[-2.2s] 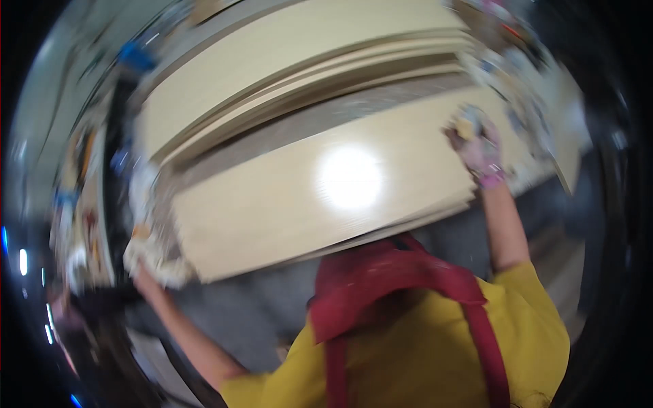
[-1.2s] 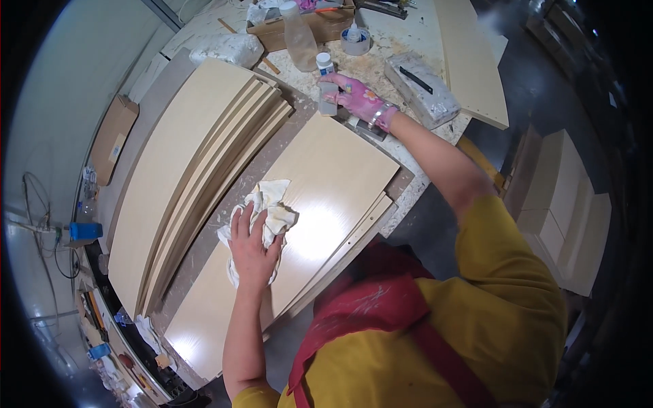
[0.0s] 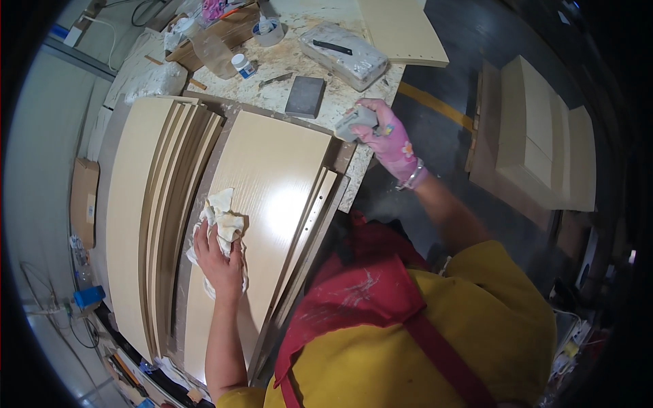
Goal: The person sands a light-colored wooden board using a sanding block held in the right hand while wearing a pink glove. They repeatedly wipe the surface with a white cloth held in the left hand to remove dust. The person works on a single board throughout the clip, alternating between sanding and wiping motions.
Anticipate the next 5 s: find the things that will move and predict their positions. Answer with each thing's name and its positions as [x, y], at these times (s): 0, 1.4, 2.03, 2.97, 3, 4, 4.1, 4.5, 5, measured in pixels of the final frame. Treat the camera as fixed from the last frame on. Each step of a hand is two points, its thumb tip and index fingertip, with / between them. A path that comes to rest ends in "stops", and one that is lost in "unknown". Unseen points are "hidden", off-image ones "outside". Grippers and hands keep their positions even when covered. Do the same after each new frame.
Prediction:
gray sanding block: [354, 123] [283, 286] [260, 354] [240, 397] [239, 394] [231, 400] [219, 396] [197, 383] [179, 361]
white wiping cloth: [219, 233] [194, 340] [193, 337] [193, 355] [190, 357] [241, 361] [241, 358] [229, 351] [237, 355]
left hand: [233, 241]/[215, 223] [203, 349]/[188, 338] [205, 345]/[189, 336] [193, 358]/[183, 351] [189, 359]/[180, 353] [244, 353]/[227, 348] [240, 350]/[223, 341] [236, 342]/[216, 337] [247, 347]/[229, 336]
right hand: [352, 128]/[355, 106] [279, 291]/[282, 275] [261, 358]/[255, 351] [240, 401]/[234, 394] [238, 395]/[232, 388] [233, 396]/[232, 400] [227, 396]/[227, 400] [199, 378]/[200, 383] [182, 364]/[174, 356]

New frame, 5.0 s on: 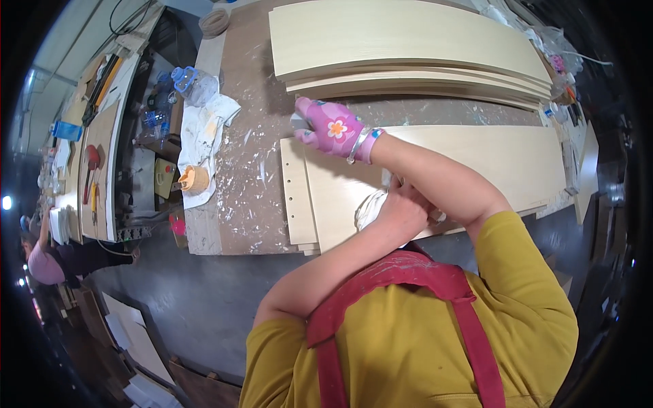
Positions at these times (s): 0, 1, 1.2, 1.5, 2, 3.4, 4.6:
gray sanding block: [300, 123] [505, 103] [525, 107] [558, 130] [557, 156] [571, 219] [562, 170]
white wiping cloth: [383, 207] [401, 176] [395, 169] [383, 157] [456, 135] [554, 163] [357, 177]
left hand: [433, 213]/[438, 186] [393, 198]/[403, 169] [387, 190]/[392, 161] [375, 184]/[377, 151] [454, 151]/[455, 124] [555, 173]/[559, 157] [346, 171]/[327, 166]
right hand: [300, 131]/[304, 112] [503, 112]/[505, 105] [522, 114]/[525, 106] [555, 133]/[560, 129] [555, 159]/[555, 153] [576, 225]/[574, 213] [569, 177]/[562, 165]

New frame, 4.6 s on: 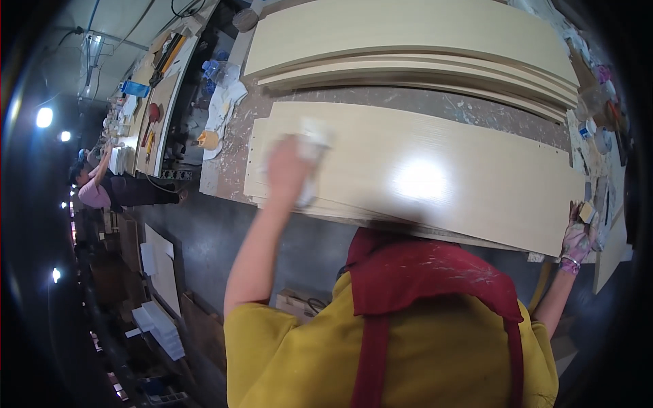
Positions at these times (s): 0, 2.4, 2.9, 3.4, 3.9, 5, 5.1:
gray sanding block: [587, 211] [589, 181] [576, 162] [576, 167] [567, 264] [544, 261] [561, 263]
white wiping cloth: [306, 155] [384, 179] [478, 185] [478, 184] [484, 184] [336, 132] [330, 132]
left hand: [293, 148]/[281, 142] [380, 158]/[382, 141] [489, 231]/[502, 199] [489, 230]/[501, 197] [492, 226]/[504, 195] [345, 148]/[355, 135] [340, 149]/[352, 136]
right hand: [592, 222]/[588, 204] [589, 183]/[593, 177] [576, 162]/[580, 152] [576, 167]/[579, 157] [567, 266]/[572, 253] [540, 262]/[552, 260] [563, 262]/[570, 266]

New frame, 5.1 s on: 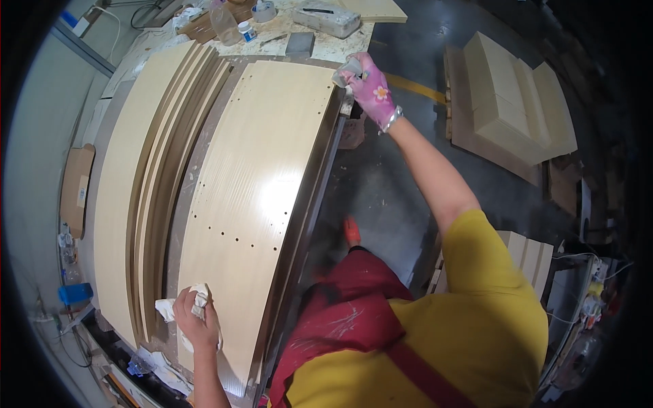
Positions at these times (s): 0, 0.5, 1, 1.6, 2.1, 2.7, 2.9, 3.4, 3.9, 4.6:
gray sanding block: [347, 73] [303, 188] [265, 333] [253, 390] [162, 336] [235, 403] [242, 407] [158, 353] [168, 355] [170, 236]
white wiping cloth: [188, 309] [189, 312] [189, 311] [198, 362] [205, 372] [271, 338] [266, 341] [235, 337] [243, 336] [236, 339]
left hand: [207, 304]/[195, 293] [204, 307]/[192, 296] [204, 298]/[193, 292] [206, 349]/[185, 336] [188, 369]/[183, 351] [244, 317]/[228, 311] [240, 321]/[225, 314] [242, 325]/[220, 319] [255, 329]/[236, 323] [248, 332]/[223, 321]
right hand: [344, 71]/[352, 60] [300, 197]/[302, 178] [271, 337]/[255, 327] [259, 396]/[244, 391] [162, 343]/[141, 320] [238, 399]/outside [242, 401]/outside [165, 354]/[155, 355] [173, 358]/[167, 351] [173, 244]/[166, 228]

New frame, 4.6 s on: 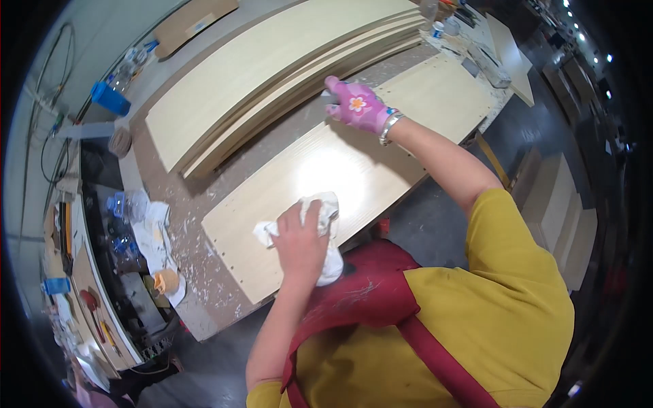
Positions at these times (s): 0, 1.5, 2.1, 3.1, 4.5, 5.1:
gray sanding block: [331, 99] [390, 63] [458, 51] [463, 73] [458, 74] [523, 122]
white wiping cloth: [309, 231] [345, 182] [357, 168] [189, 243] [415, 164] [480, 75]
light wooden board with drilled holes: [352, 168] [352, 168] [352, 168] [357, 165] [372, 140] [372, 140]
left hand: [323, 232]/[316, 203] [346, 178]/[338, 157] [356, 161]/[347, 141] [177, 227]/[173, 240] [427, 184]/[423, 155] [479, 59]/[474, 64]
right hand: [329, 107]/[332, 91] [395, 66]/[397, 73] [465, 43]/[460, 43] [473, 71]/[470, 67] [469, 67]/[461, 66] [531, 120]/[523, 115]

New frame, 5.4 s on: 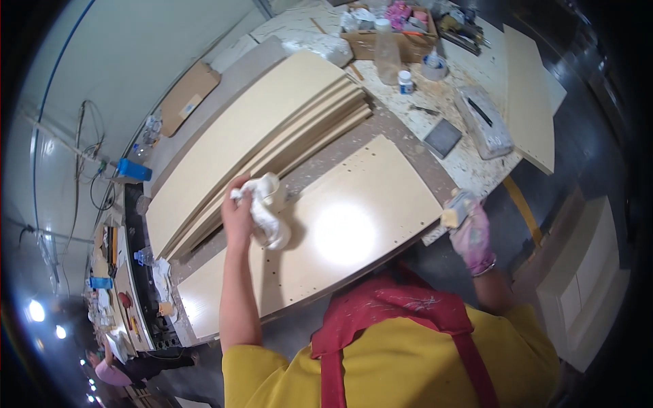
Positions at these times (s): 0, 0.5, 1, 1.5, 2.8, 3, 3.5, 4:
gray sanding block: [457, 209] [423, 195] [403, 191] [428, 127] [451, 179] [442, 180] [396, 169] [300, 182]
white wiping cloth: [265, 206] [204, 209] [201, 239] [194, 292] [227, 271] [230, 280] [260, 280] [228, 291]
plain light wooden board: [235, 133] [230, 144] [232, 158] [279, 218] [325, 227] [321, 229] [281, 262] [281, 262]
left hand: [246, 190]/[247, 181] [226, 201]/[209, 170] [212, 225]/[208, 207] [213, 287]/[213, 273] [247, 251]/[240, 238] [252, 255]/[243, 240] [269, 268]/[251, 256] [227, 285]/[217, 278]
right hand: [472, 201]/[461, 192] [434, 186]/[427, 178] [414, 184]/[407, 172] [443, 123]/[438, 113] [465, 175]/[460, 164] [462, 178]/[459, 162] [408, 159]/[395, 152] [302, 174]/[295, 167]

